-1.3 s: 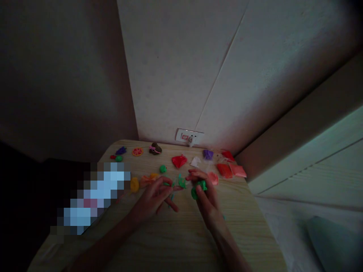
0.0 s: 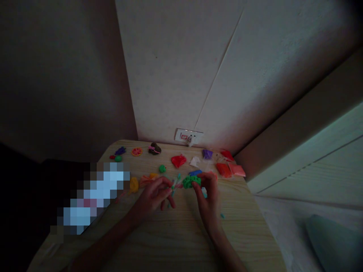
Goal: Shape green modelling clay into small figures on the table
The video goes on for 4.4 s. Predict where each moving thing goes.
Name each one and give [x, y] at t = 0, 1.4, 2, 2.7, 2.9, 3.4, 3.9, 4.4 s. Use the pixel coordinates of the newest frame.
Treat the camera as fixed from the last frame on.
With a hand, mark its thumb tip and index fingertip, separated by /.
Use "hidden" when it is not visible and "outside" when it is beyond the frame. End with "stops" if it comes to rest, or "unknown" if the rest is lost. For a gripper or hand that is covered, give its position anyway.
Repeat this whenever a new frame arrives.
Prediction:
green clay lump: [192, 182] [191, 178] [193, 179] [192, 181] [195, 180] [183, 185] [181, 188] [183, 185]
clear plastic wrapper: [178, 184] [175, 180] [175, 181] [174, 181] [170, 184] [167, 185] [169, 187] [170, 187]
left hand: [175, 187]/[171, 189] [169, 182]/[167, 184] [171, 182]/[167, 185] [168, 183]/[166, 186] [170, 192]/[171, 194] [167, 186]/[165, 185] [169, 181]/[166, 175] [168, 181]/[166, 174]
right hand: [195, 182]/[198, 178] [193, 184]/[197, 181] [196, 184]/[198, 179] [196, 186]/[197, 182] [200, 185]/[201, 181] [186, 191]/[185, 188] [186, 194]/[183, 187] [188, 191]/[182, 184]

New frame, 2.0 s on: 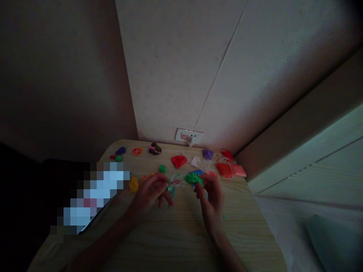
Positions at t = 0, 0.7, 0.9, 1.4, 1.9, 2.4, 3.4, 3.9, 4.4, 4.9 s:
green clay lump: [193, 179] [193, 181] [196, 180] [183, 185] [181, 188] [183, 185] [181, 187] [182, 185] [184, 182] [187, 181]
clear plastic wrapper: [175, 181] [175, 181] [170, 184] [168, 185] [169, 187] [171, 187] [169, 185] [170, 186] [173, 184] [174, 183]
left hand: [171, 182]/[167, 185] [168, 183]/[167, 186] [171, 192]/[171, 194] [168, 186]/[165, 185] [169, 181]/[167, 175] [168, 181]/[166, 174] [164, 175]/[163, 170] [169, 180]/[168, 171] [170, 181]/[170, 172] [171, 187]/[173, 172]
right hand: [196, 184]/[198, 179] [197, 186]/[198, 182] [200, 185]/[202, 182] [186, 191]/[185, 188] [186, 194]/[183, 187] [188, 191]/[182, 184] [191, 189]/[185, 183] [188, 190]/[181, 184] [191, 187]/[186, 181] [192, 185]/[187, 179]

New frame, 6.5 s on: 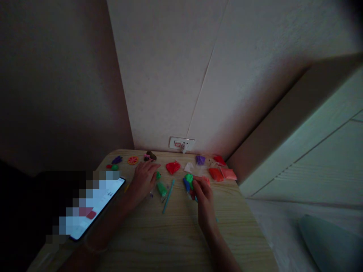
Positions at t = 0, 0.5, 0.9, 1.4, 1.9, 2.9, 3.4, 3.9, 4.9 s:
green clay lump: [189, 179] [188, 180] [168, 187] [164, 191] [163, 201] [163, 203] [165, 198] [165, 195] [167, 195]
right hand: [193, 181]/[190, 181] [193, 182]/[190, 179] [172, 196]/[169, 183] [165, 198]/[166, 185] [160, 212]/[160, 189] [161, 210]/[158, 194] [162, 207]/[160, 192] [165, 200]/[163, 189] [166, 202]/[167, 189]

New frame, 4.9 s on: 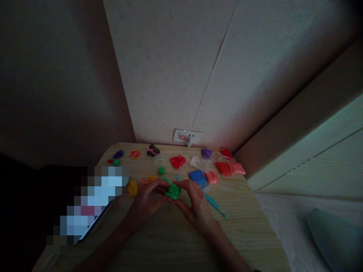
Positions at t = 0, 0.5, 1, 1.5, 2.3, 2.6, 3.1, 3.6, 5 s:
green clay lump: [174, 192] [173, 194] [173, 195] [171, 192] [171, 196] [171, 197] [168, 193] [164, 194] [159, 191]
left hand: [172, 196]/[170, 189] [171, 197]/[173, 187] [171, 197]/[172, 194] [167, 188]/[170, 187] [172, 197]/[172, 198] [172, 198]/[170, 202] [171, 190]/[172, 195] [175, 196]/[174, 197] [170, 191]/[171, 192]
right hand: [173, 200]/[173, 187] [174, 199]/[171, 194] [176, 200]/[173, 203] [172, 201]/[170, 186] [172, 202]/[169, 195] [173, 201]/[170, 196] [177, 195]/[173, 193] [174, 198]/[170, 195] [175, 200]/[163, 191]

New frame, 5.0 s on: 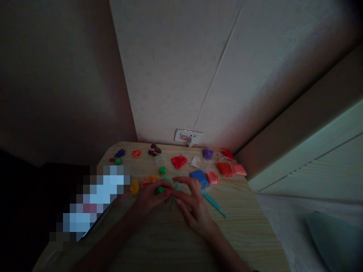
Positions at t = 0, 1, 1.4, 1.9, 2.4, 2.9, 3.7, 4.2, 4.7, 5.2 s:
green clay lump: [161, 190] [160, 190] [158, 195] [155, 201] [167, 194] [184, 181] [190, 180] [194, 177] [188, 189] [193, 195]
clear plastic wrapper: [160, 161] [160, 161] [160, 161] [160, 161] [160, 161] [160, 161] [164, 165] [174, 186] [176, 196] [180, 203]
left hand: [171, 191]/[173, 191] [170, 189]/[170, 194] [164, 179]/[153, 197] [167, 183]/[170, 187] [172, 201]/[175, 179] [164, 176]/[169, 170] [165, 172]/[167, 170] [177, 190]/[173, 185] [174, 189]/[170, 195] [178, 217]/[176, 204]
right hand: [177, 199]/[165, 190] [189, 188]/[178, 183] [186, 189]/[176, 186] [183, 190]/[174, 186] [166, 205]/[162, 188] [186, 188]/[182, 175] [188, 183]/[188, 174] [193, 181]/[190, 172] [186, 206]/[180, 188] [183, 206]/[188, 200]

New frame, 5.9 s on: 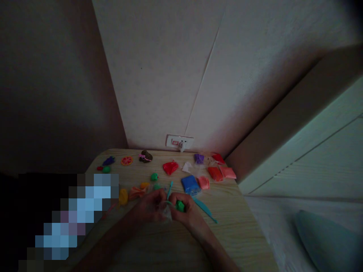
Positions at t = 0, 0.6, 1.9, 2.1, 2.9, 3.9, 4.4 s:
green clay lump: [180, 206] [177, 206] [179, 199] [180, 198] [178, 199] [181, 197] [179, 203]
clear plastic wrapper: [166, 209] [163, 202] [164, 195] [165, 195] [165, 197] [164, 198] [164, 208]
left hand: [165, 218]/[157, 207] [161, 201]/[151, 202] [160, 199]/[160, 203] [159, 197]/[159, 202] [158, 199]/[158, 205] [164, 197]/[163, 195] [167, 199]/[162, 202]
right hand: [163, 210]/[177, 214] [168, 208]/[168, 211] [170, 197]/[170, 197] [170, 196]/[168, 193] [166, 201]/[170, 201] [168, 198]/[169, 199] [165, 208]/[172, 210]

